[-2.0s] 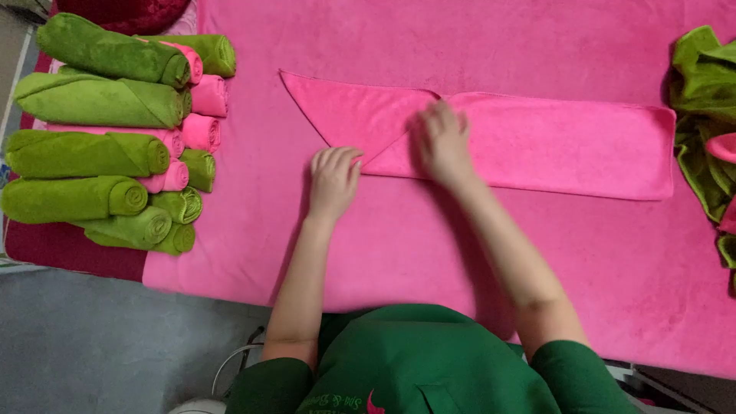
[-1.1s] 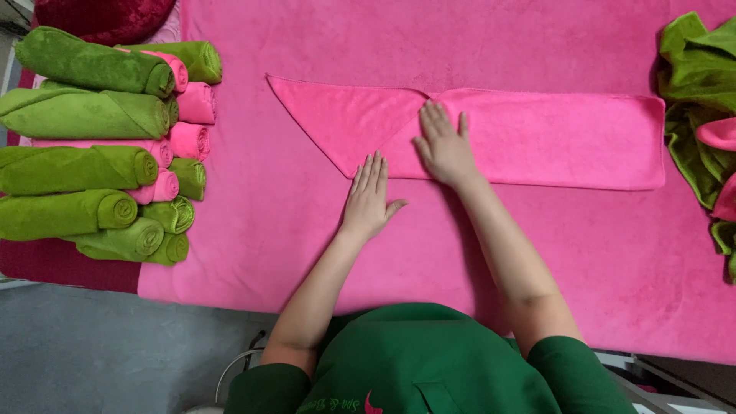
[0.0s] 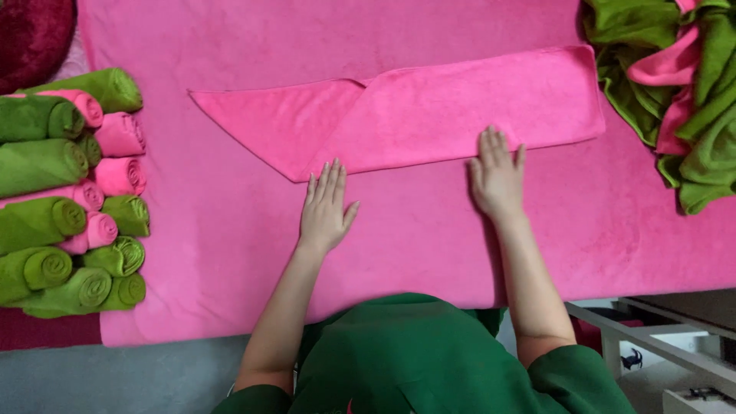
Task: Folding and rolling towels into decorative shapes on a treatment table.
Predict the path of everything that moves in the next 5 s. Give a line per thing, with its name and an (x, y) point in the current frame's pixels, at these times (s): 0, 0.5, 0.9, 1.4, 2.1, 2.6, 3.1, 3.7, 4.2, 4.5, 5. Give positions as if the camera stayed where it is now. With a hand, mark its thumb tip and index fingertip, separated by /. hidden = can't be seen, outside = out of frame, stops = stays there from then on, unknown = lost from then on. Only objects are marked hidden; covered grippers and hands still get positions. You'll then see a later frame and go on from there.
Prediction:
pink towel: (412, 117) (412, 117) (412, 117) (412, 117) (412, 117) (412, 117) (411, 115) (409, 118) (416, 117) (442, 108) (435, 195)
left hand: (359, 202)/(344, 167) (357, 200)/(343, 167) (382, 161)/(363, 132) (316, 128)/(278, 116) (253, 98)/(214, 90) (351, 111)/(332, 84) (330, 186)/(334, 168) (301, 182)/(308, 173) (290, 165)/(299, 156) (256, 122)/(265, 112) (230, 181)/(240, 166)
right hand: (470, 158)/(480, 132) (555, 144)/(576, 123) (395, 150)/(400, 119) (396, 151)/(402, 121) (397, 150)/(401, 121) (396, 149)/(400, 122) (407, 159)/(407, 130) (590, 146)/(582, 132) (620, 113)/(604, 109) (675, 67)/(662, 57) (672, 117)/(684, 100)

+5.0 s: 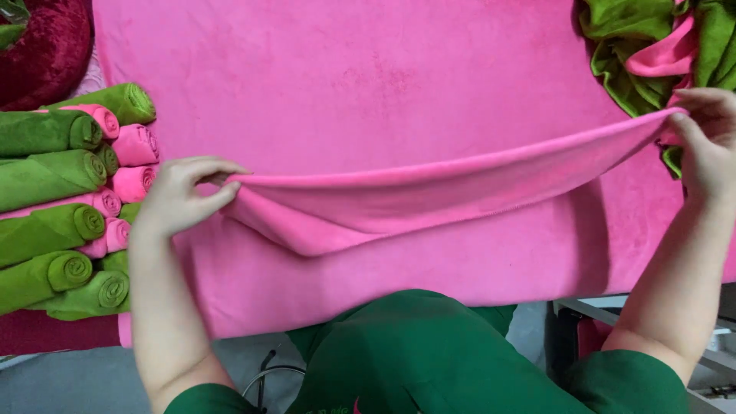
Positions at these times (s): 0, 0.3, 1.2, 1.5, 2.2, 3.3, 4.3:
pink towel: (431, 195) (421, 138) (406, 140) (404, 142) (405, 141) (404, 141) (398, 142)
left hand: (234, 188)/(243, 174) (265, 117)/(275, 109) (220, 200)/(214, 192) (232, 202)/(222, 184) (279, 206)/(279, 203) (280, 213)/(279, 208) (358, 141)/(346, 112)
right hand: (670, 110)/(682, 94) (600, 65)/(598, 48) (580, 139)/(578, 129) (577, 142)/(577, 135) (560, 168)/(566, 155) (596, 161)/(577, 158) (409, 122)/(418, 92)

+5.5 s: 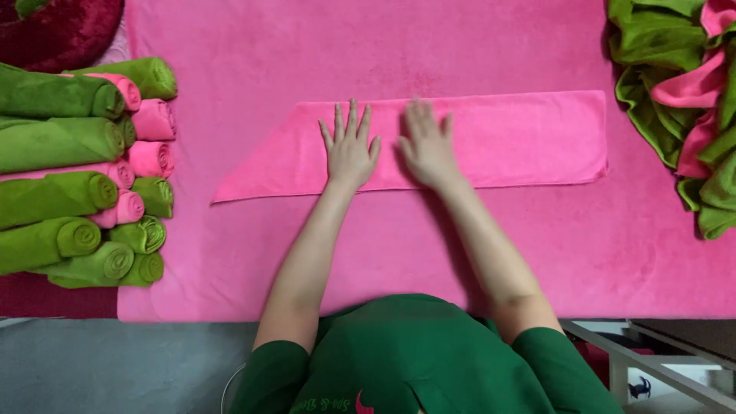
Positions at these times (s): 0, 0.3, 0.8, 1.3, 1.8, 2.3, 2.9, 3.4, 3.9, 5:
left hand: (377, 139)/(369, 106) (374, 140)/(360, 105) (330, 137)/(308, 113) (255, 175)/(237, 153) (329, 194)/(331, 182) (334, 196)/(336, 195) (359, 134)/(351, 109) stops
right hand: (397, 137)/(406, 103) (372, 138)/(376, 107) (372, 140)/(378, 108) (373, 139)/(379, 109) (373, 141)/(379, 109) (376, 144)/(380, 112) (362, 151)/(361, 120) (418, 129)/(429, 101) (526, 116)/(546, 92) (612, 132)/(615, 99)

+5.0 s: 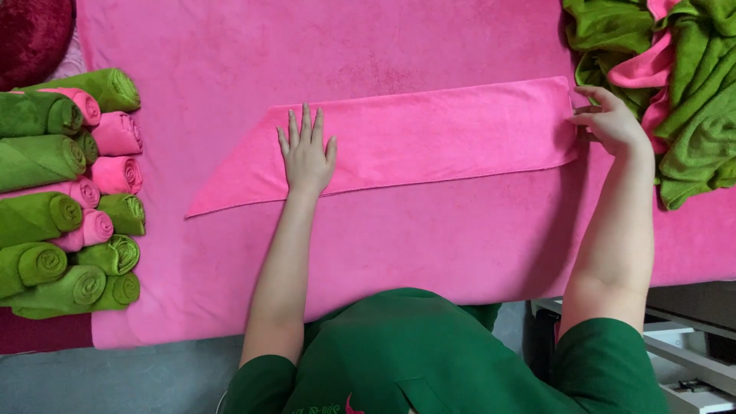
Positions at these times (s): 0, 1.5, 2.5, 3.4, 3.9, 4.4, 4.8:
pink towel: (394, 139) (352, 147) stops
left hand: (334, 137)/(319, 109) (333, 139)/(320, 111) (390, 121)/(387, 92) (419, 143)/(420, 106) (406, 141)/(403, 104) (369, 134)/(356, 99) (351, 147)/(339, 112)
right hand: (573, 120)/(573, 88) (392, 160)/(381, 130) (406, 132)/(400, 115) (423, 131)/(425, 102) (408, 132)/(413, 103) (384, 141)/(388, 110) (364, 143)/(367, 112)

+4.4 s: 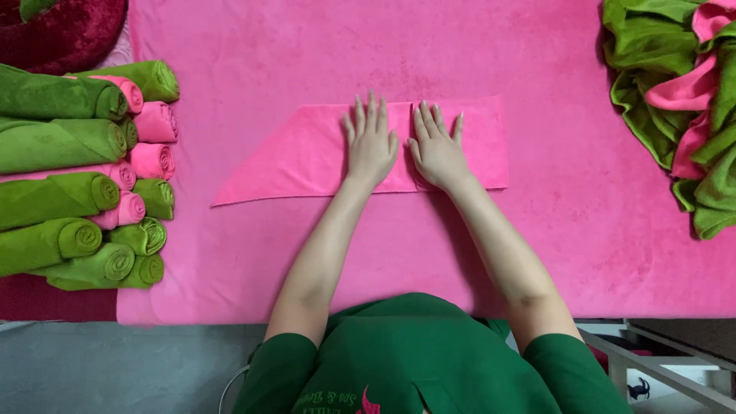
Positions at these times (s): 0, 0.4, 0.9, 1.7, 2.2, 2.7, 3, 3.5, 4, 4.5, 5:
left hand: (393, 134)/(383, 98) (374, 144)/(366, 110) (357, 144)/(345, 110) (320, 158)/(298, 128) (287, 172)/(264, 151) (277, 184)/(251, 157) (351, 205)/(360, 182) (351, 191)/(357, 181) (367, 154)/(347, 126) (477, 151)/(489, 126) (506, 116)/(477, 86)
right hand: (408, 141)/(415, 111) (388, 142)/(393, 111) (362, 149)/(364, 118) (353, 156)/(357, 124) unknown

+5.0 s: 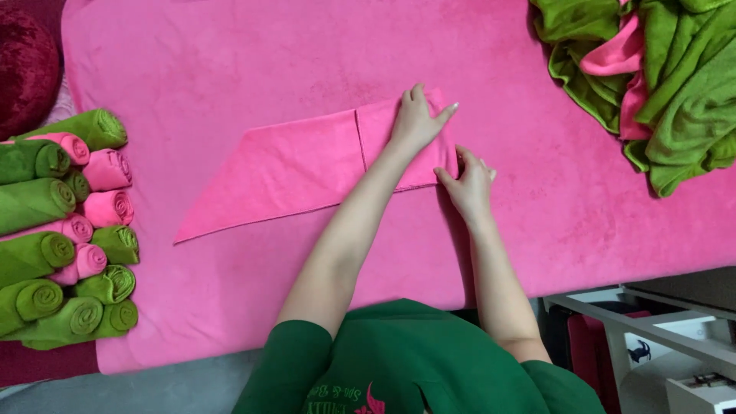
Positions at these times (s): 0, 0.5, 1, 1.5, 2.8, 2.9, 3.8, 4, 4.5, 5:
left hand: (453, 111)/(421, 85) (431, 119)/(420, 84) (433, 123)/(438, 113) (429, 124)/(426, 107) (405, 140)/(405, 114) (410, 133)/(416, 107) (423, 140)/(434, 118) (424, 132)/(430, 115) (433, 117)/(428, 102) (418, 121)/(408, 103)
right hand: (435, 169)/(453, 147) (434, 174)/(444, 149) (438, 178)/(434, 158) (437, 198)/(433, 180) (402, 138)/(409, 100) (408, 135)/(410, 100) (449, 134)/(445, 98) (437, 169)/(444, 150) (426, 179)/(436, 163) (423, 183)/(430, 164)

